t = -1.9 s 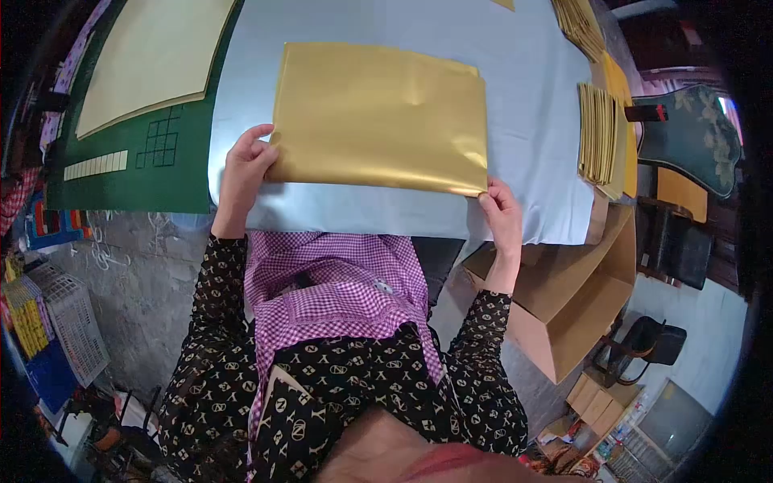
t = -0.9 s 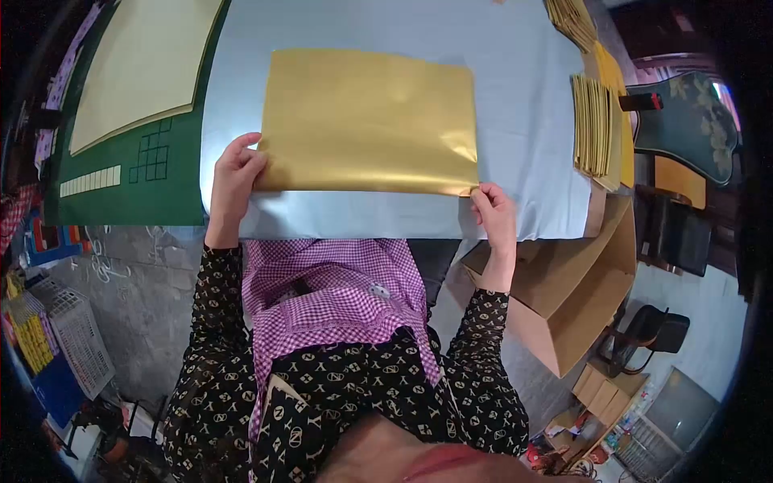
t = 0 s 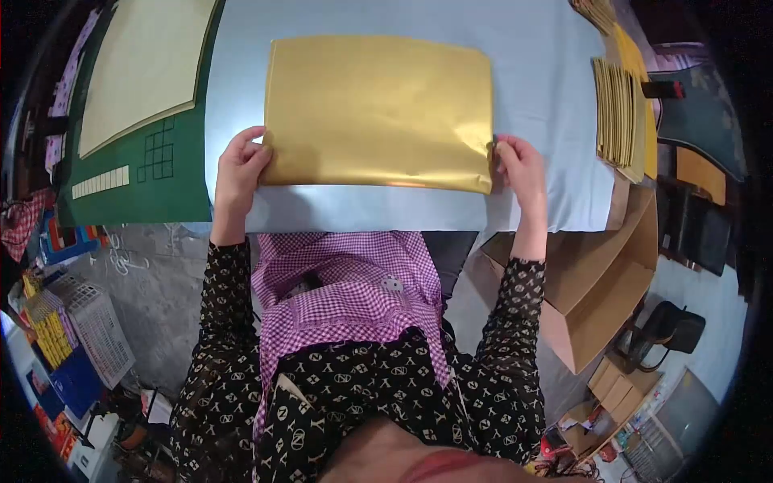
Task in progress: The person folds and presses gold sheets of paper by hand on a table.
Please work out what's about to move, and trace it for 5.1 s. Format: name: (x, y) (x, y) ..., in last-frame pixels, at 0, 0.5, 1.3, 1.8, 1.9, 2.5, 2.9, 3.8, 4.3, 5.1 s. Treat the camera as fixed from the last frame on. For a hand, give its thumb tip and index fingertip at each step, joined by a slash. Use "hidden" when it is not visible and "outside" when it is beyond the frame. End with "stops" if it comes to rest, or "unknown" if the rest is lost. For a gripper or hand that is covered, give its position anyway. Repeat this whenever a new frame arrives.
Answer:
folded shiny gold paper sheet: (379, 112) (378, 110) (364, 110) (367, 107) (380, 114) (382, 107) (383, 107) (386, 118) (387, 113) (391, 110)
left hand: (267, 149)/(264, 131) (267, 152)/(264, 130) (267, 150)/(264, 132) (267, 152)/(263, 134) (264, 149)/(258, 133) (296, 72)/(296, 50) (297, 71)/(294, 48) (304, 62)/(304, 38) (458, 53)/(461, 46) (459, 48)/(464, 50)
right hand: (500, 142)/(496, 137) (494, 81)/(491, 82) (490, 73)/(489, 79) (491, 73)/(495, 79) stops

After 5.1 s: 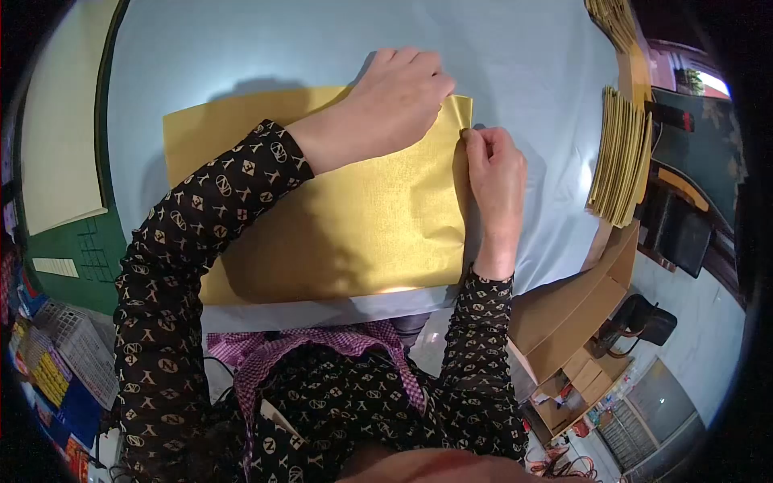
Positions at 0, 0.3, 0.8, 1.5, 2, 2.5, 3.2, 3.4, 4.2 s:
folded shiny gold paper sheet: (326, 196) (323, 197) (323, 193) (315, 178) (314, 182) (320, 186) (335, 198) (336, 217) (338, 205)
left hand: (427, 98)/(434, 99) (427, 103)/(436, 100) (431, 106)/(429, 105) (329, 156)/(311, 98) (225, 143)/(196, 99) stops
right hand: (471, 131)/(478, 139) (473, 133)/(476, 126) (460, 133)/(460, 102) (461, 127)/(461, 99) (463, 123)/(465, 96) (479, 132)/(488, 98) (308, 256)/(331, 196) (347, 247)/(383, 197) (466, 275)/(460, 257)

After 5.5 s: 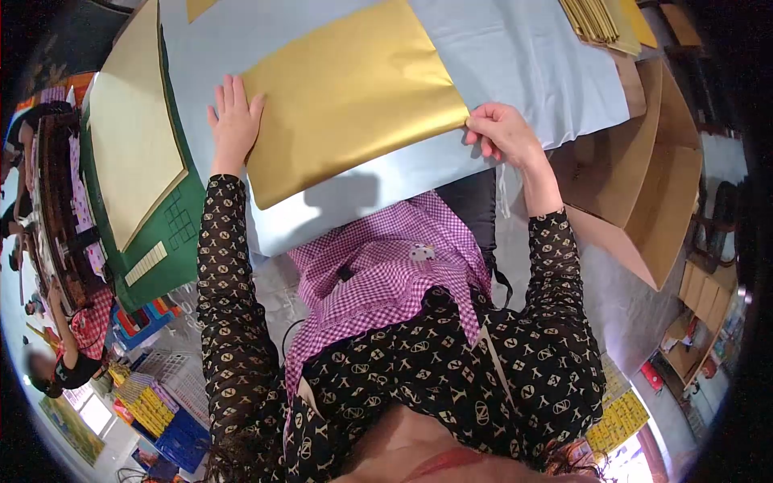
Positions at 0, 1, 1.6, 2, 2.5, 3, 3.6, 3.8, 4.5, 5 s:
folded shiny gold paper sheet: (345, 98) (343, 98) (341, 98) (335, 93) (328, 96) (329, 102) stops
right hand: (469, 119)/(468, 125) (470, 109)/(483, 119) (402, 70)/(405, 32) (400, 45)/(400, 12) (402, 40)/(402, 12) stops

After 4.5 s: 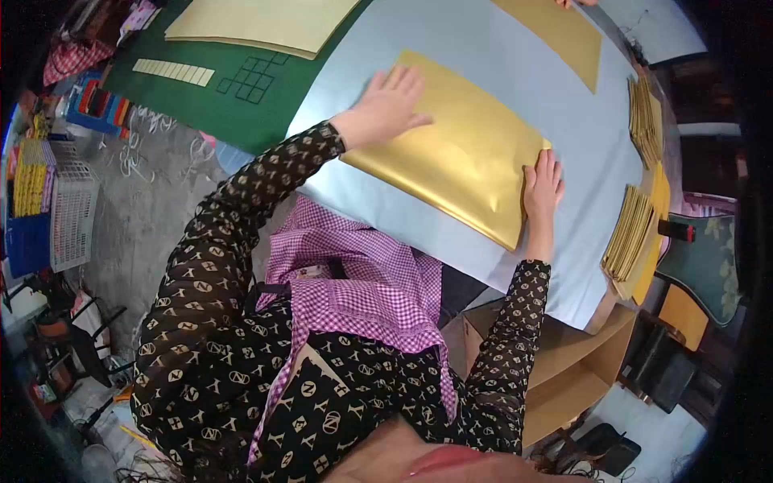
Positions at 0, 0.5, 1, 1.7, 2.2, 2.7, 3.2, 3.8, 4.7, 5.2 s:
left hand: (426, 118)/(418, 78) (417, 93)/(410, 56) (414, 90)/(410, 53) (415, 89)/(412, 54) (416, 89)/(412, 52) (414, 89)/(410, 52) (416, 92)/(408, 51) (497, 273)/(515, 237) (377, 212)/(367, 166) (370, 201)/(368, 152)
right hand: (529, 167)/(544, 150) (530, 168)/(545, 152) (530, 167)/(547, 152) (467, 176)/(491, 154) (518, 185)/(539, 169) (530, 159)/(548, 146) (520, 170)/(536, 151) (517, 167)/(532, 150) (518, 166)/(531, 148) (410, 194)/(431, 156)

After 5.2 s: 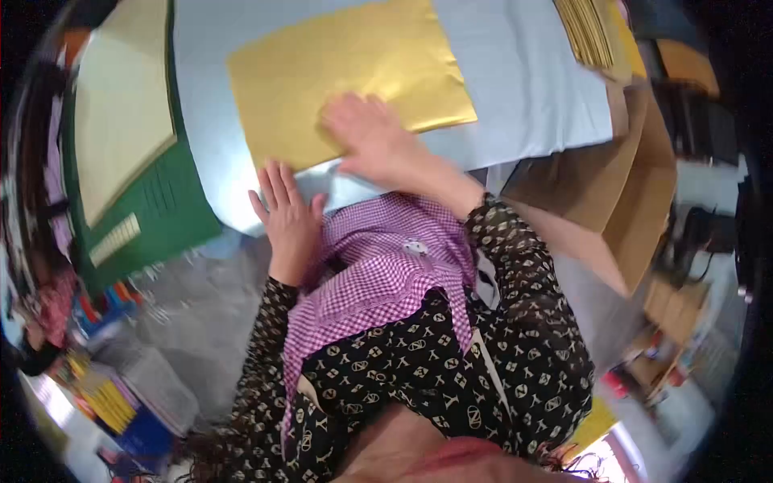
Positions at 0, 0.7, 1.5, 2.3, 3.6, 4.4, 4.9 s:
left hand: (322, 195)/(280, 164) (318, 192)/(281, 164) (318, 195)/(282, 166) (457, 178)/(447, 129) (310, 185)/(273, 154) stops
right hand: (341, 165)/(325, 119) (415, 169)/(434, 120) (447, 150)/(466, 109) (451, 144)/(467, 110) (454, 145)/(469, 110) (443, 120)/(459, 81) (400, 58)/(405, 23)

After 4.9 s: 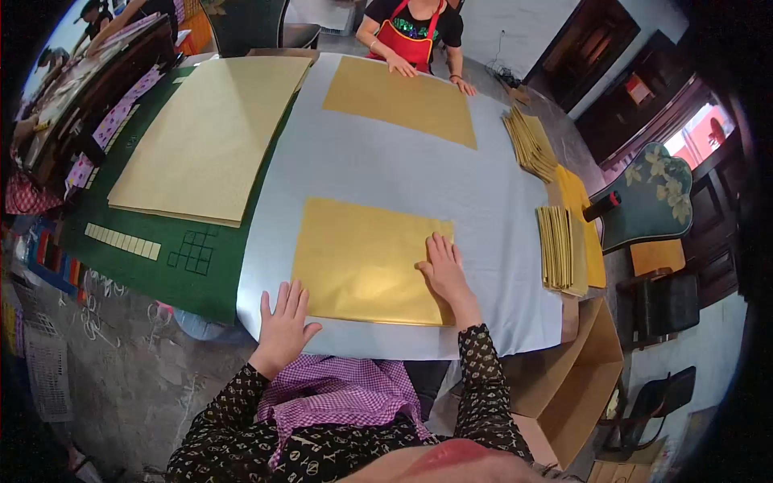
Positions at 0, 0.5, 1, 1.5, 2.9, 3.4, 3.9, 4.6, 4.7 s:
left hand: (318, 327)/(302, 291) (317, 327)/(302, 291) (317, 327)/(303, 292) (317, 326)/(303, 289) (432, 365)/(437, 325) (382, 348)/(375, 308) (333, 330)/(324, 293) unknown

